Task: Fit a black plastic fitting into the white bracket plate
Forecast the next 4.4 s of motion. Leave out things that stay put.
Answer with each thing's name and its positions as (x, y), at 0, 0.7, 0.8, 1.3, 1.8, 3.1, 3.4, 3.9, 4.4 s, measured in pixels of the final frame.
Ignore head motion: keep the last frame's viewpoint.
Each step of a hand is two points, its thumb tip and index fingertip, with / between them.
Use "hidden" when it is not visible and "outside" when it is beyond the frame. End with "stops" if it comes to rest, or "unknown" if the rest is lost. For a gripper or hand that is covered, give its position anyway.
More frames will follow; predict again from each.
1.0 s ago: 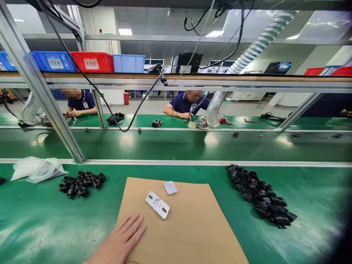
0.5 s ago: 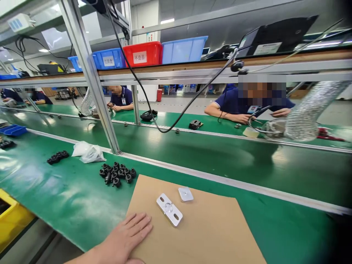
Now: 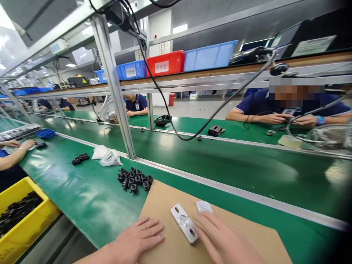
black plastic fitting: (150, 180) (160, 179) (169, 182) (201, 193) (188, 200) (186, 199) (186, 198) (186, 200) (187, 213)
white slotted bracket plate: (184, 223) (184, 223) (184, 223) (187, 223) (187, 211) (185, 209) (186, 209) (185, 209) (187, 215)
left hand: outside/(165, 236) (155, 254)/(167, 236) (159, 262)/(169, 237) (174, 224)/(184, 201) (178, 212)/(179, 192) (180, 204)/(177, 189) (180, 202)/(177, 188) (180, 204)/(177, 188) (181, 222)/(182, 195)
right hand: (195, 226)/(188, 222) (164, 175)/(163, 178) (174, 177)/(173, 180) (209, 187)/(205, 187) (193, 197)/(191, 198) (192, 205)/(183, 199) (192, 205)/(185, 201) (190, 205)/(184, 202) (206, 220)/(203, 205)

